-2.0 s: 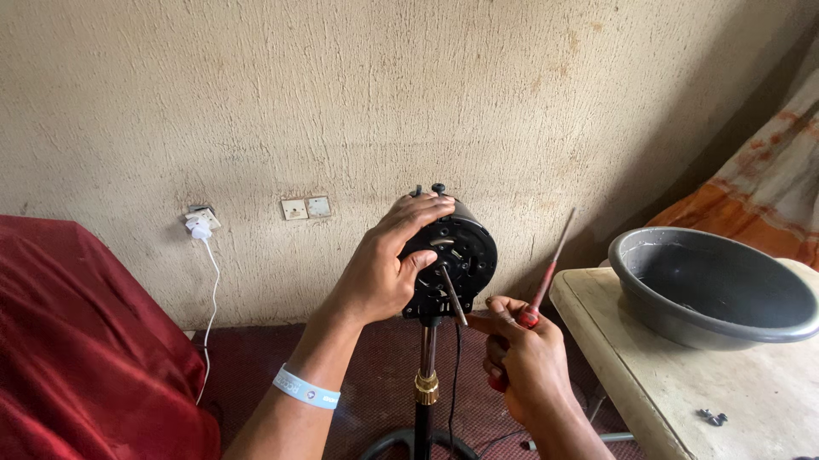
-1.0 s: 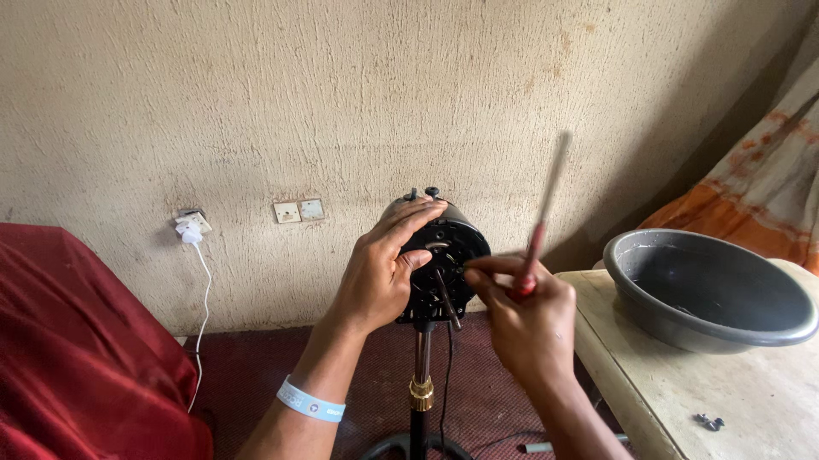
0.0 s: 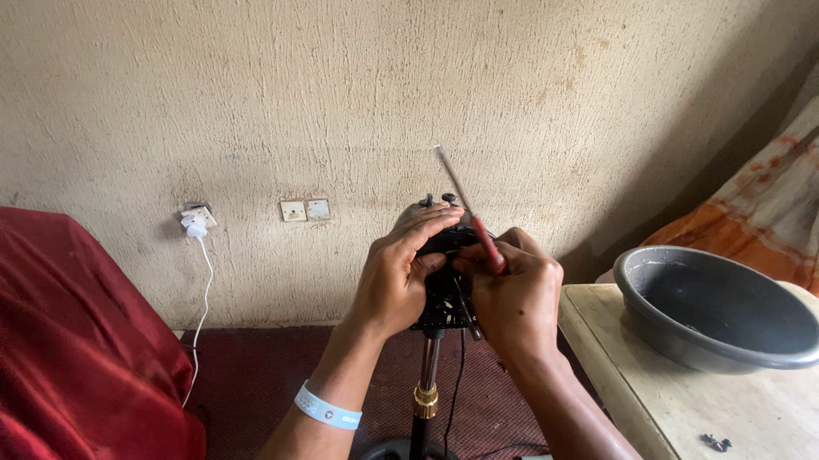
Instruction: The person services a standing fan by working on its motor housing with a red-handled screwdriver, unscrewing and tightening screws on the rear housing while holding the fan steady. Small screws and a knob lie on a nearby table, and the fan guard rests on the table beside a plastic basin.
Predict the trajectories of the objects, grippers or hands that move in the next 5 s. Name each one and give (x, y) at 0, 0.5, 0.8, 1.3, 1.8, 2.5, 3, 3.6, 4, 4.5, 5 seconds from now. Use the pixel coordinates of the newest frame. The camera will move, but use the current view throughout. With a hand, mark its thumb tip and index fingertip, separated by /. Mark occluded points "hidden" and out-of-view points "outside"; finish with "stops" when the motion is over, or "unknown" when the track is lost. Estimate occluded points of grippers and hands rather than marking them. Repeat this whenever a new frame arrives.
red-handled screwdriver: (481, 233) (489, 210) (494, 221) (490, 224) (535, 325) (512, 333) (513, 336) (529, 322) (521, 325) (527, 322) (533, 313)
left hand: (440, 256)/(460, 215) (439, 254)/(457, 215) (440, 256)/(457, 215) (445, 252)/(458, 214) (442, 249)/(455, 211) (443, 248)/(457, 210) (443, 246)/(455, 211) (444, 245)/(457, 212) stops
right hand: (477, 265)/(470, 252) (463, 257)/(473, 250) (469, 260)/(470, 248) (486, 288)/(493, 270) (574, 397)/(573, 346) (538, 412)/(536, 350) (546, 405)/(544, 340) (546, 366)/(560, 327) (522, 345)/(534, 334) (544, 358)/(549, 337) (548, 342)/(566, 335)

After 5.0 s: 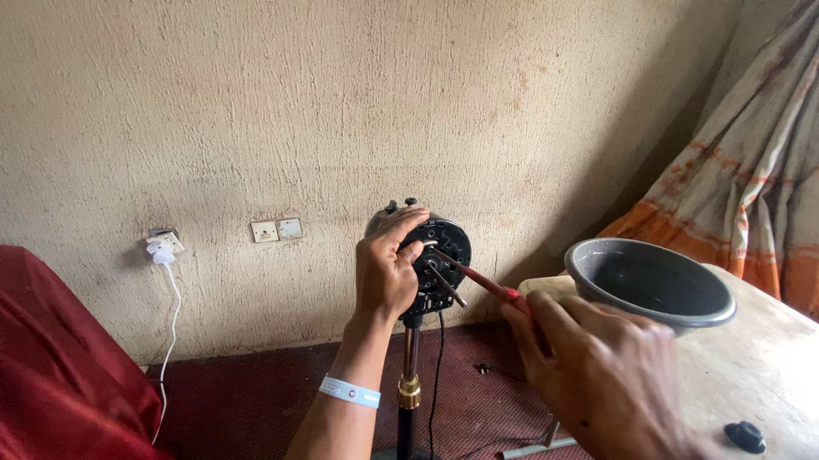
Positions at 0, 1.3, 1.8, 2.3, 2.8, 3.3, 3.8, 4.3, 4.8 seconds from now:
red-handled screwdriver: (496, 290) (509, 294) (505, 299) (509, 292) (501, 302) (505, 296) (514, 287) (501, 291) (505, 291)
left hand: (419, 240)/(426, 214) (422, 240)/(431, 217) (421, 239)/(429, 214) (420, 241)/(428, 216) (421, 240)/(427, 213) (421, 240)/(429, 214) (421, 241)/(425, 202) (420, 256)/(433, 215) (420, 257)/(428, 213)
right hand: (510, 311)/(524, 305) (538, 326)/(564, 340) (530, 313)/(540, 319) (546, 315)/(549, 334) (515, 324)/(525, 315) (527, 326)/(525, 305) (534, 318)/(538, 288) (516, 320)/(522, 309) (528, 323)/(526, 295)

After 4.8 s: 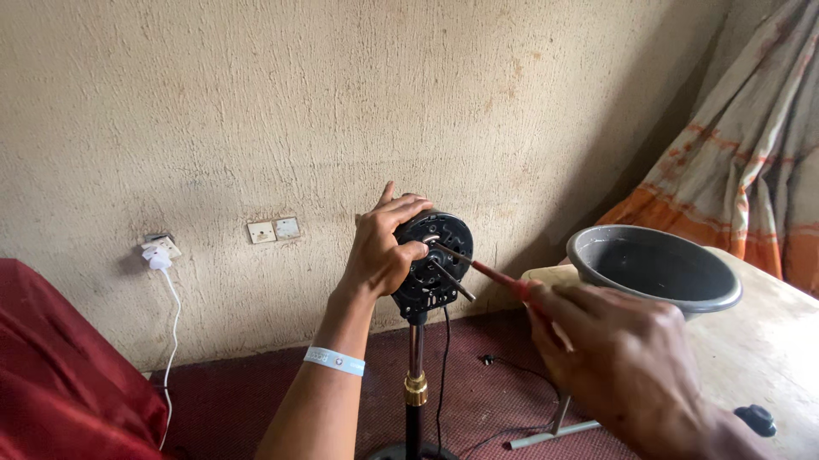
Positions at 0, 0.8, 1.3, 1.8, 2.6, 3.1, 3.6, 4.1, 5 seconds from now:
red-handled screwdriver: (509, 284) (503, 291) (509, 281) (509, 278) (518, 274) (515, 279) (507, 279) (509, 276) (534, 272)
right hand: (534, 316)/(531, 287) (519, 331)/(522, 303) (533, 312)/(536, 277) (534, 286)/(531, 303) (541, 299)/(550, 276) (550, 307)/(566, 262) (534, 288)/(535, 299) (530, 291)/(536, 275) (560, 297)/(566, 271)

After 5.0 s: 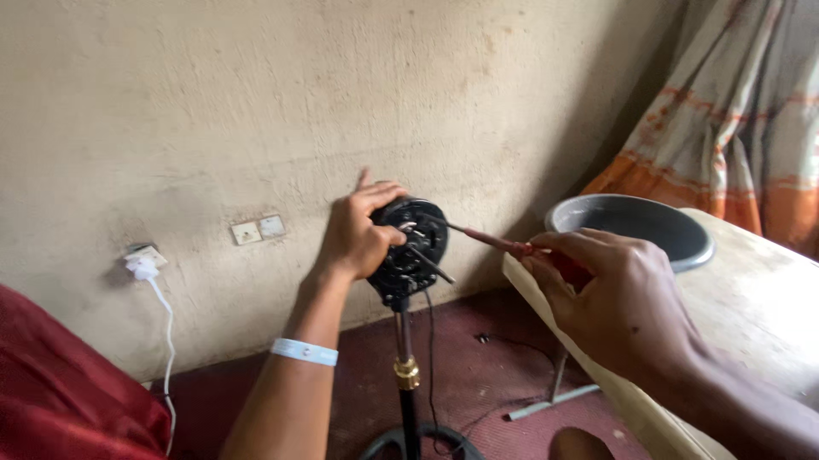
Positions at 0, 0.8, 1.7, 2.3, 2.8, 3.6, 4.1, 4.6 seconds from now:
red-handled screwdriver: (504, 245) (665, 275) (668, 358) (639, 264) (571, 200) (436, 220) (434, 216) (431, 214)
small metal screw: hidden hidden (663, 399) (614, 299) (522, 241) (424, 249) hidden hidden
left hand: (397, 236)/(404, 195) (608, 284)/(627, 288) (656, 404)/(650, 399) (612, 296)/(607, 295) (518, 263)/(520, 241) (417, 223)/(417, 200) (419, 223)/(421, 204) (418, 223)/(422, 206)
right hand: (530, 268)/(535, 242) (670, 320)/(684, 316) (683, 400)/(684, 406) (624, 315)/(615, 306) (534, 250)/(521, 247) (426, 256)/(428, 250) (443, 256)/(430, 249) (441, 237)/(432, 241)

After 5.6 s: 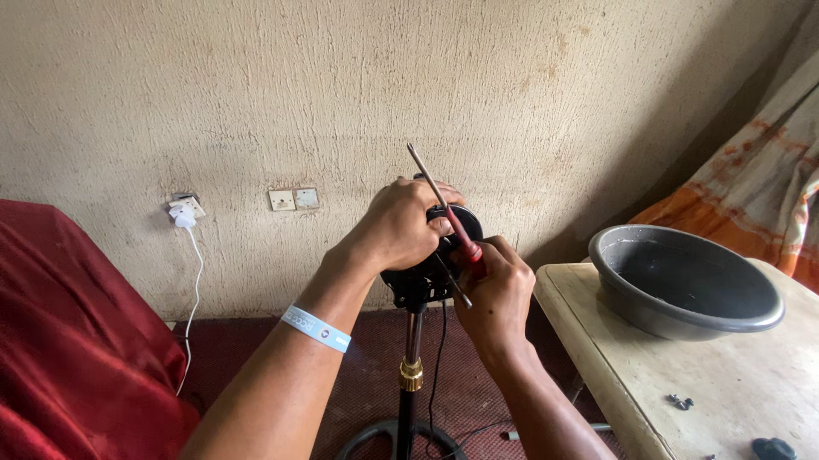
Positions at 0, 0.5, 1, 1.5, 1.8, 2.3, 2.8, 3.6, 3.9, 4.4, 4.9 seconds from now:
red-handled screwdriver: (454, 222) (479, 216) (454, 253) (440, 292) (438, 290) (445, 280) (527, 248) (517, 221) (509, 220) (515, 256) (509, 318)
left hand: (450, 220)/(465, 201) (456, 225)/(463, 208) (453, 227)/(460, 203) (455, 227)/(461, 203) (450, 222)/(457, 206) (446, 219)/(457, 201) (437, 231)/(463, 199) (444, 239)/(470, 213) (452, 246)/(473, 213) (442, 227)/(472, 210) (442, 227)/(472, 212)
right hand: (474, 265)/(462, 254) (474, 259)/(465, 250) (466, 271)/(468, 249) (450, 266)/(464, 256) (455, 274)/(466, 260) (456, 263)/(460, 252) (467, 253)/(471, 259) (461, 248)/(483, 258) (462, 248)/(489, 258) (528, 311)/(518, 294) (533, 375)/(533, 352)

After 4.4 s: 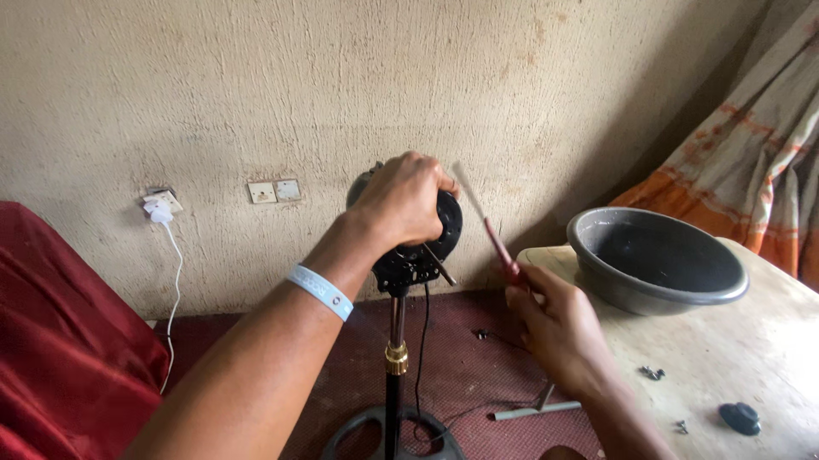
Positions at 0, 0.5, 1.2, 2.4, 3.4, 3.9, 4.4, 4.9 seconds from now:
red-handled screwdriver: (495, 239) (491, 299) (484, 305) (482, 306) (488, 299) (489, 295) (492, 293) (487, 303)
right hand: (508, 291)/(499, 276) (514, 353)/(515, 332) (501, 357)/(503, 309) (496, 359)/(502, 310) (513, 353)/(528, 313) (523, 319)/(513, 317) (522, 320)/(514, 294) (528, 337)/(524, 326)

